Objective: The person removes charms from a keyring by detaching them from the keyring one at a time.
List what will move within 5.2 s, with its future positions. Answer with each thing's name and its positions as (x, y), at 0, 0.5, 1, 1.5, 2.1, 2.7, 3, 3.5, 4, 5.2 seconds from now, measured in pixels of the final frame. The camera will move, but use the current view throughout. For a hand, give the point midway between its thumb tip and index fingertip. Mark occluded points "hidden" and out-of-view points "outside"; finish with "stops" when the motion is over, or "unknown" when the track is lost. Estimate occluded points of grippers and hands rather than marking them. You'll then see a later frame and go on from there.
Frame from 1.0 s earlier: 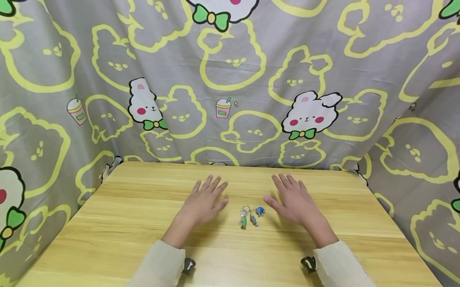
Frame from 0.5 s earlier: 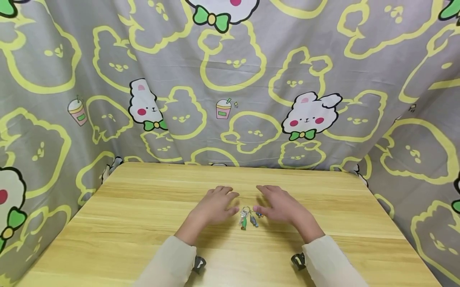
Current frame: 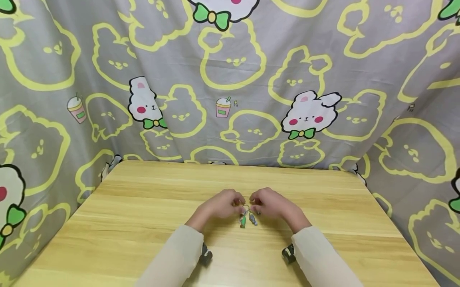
keyring with green and blue charms: (245, 214) (244, 215) (243, 215) (244, 208) (250, 193) (254, 185) stops
small gray charm: (253, 219) (253, 219) (252, 218) (248, 210) (255, 195) (260, 188) (258, 188) (255, 188) (257, 187) (256, 185)
left hand: (245, 209) (244, 210) (242, 208) (242, 198) (250, 186) (251, 176) (252, 177) (251, 175) stops
right hand: (251, 208) (249, 209) (247, 209) (248, 200) (255, 189) (259, 179) (259, 180) (257, 181) (257, 179) (260, 175)

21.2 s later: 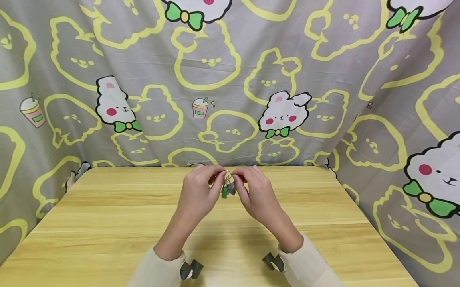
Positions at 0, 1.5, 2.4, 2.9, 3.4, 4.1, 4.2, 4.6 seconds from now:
small gray charm: (232, 188) (261, 183) (273, 206) (274, 207) (273, 207) (273, 207) (273, 207) hidden
left hand: (226, 173) (224, 173) (225, 174) (226, 176) (228, 177) (232, 178) stops
right hand: (233, 177) (262, 173) (275, 200) (275, 199) (275, 196) (258, 188) (255, 188) (236, 189)

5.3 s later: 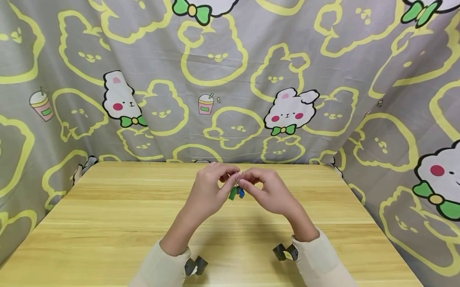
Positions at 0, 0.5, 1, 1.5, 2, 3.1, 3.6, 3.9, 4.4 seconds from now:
keyring with green and blue charms: (236, 187) (237, 187) (236, 189) (238, 189) (238, 186) (238, 183) (240, 183) (244, 184) (246, 180)
right hand: (238, 186) (239, 184) (238, 187) (241, 183) (243, 181) (238, 185) (242, 183) (245, 182) (249, 179)

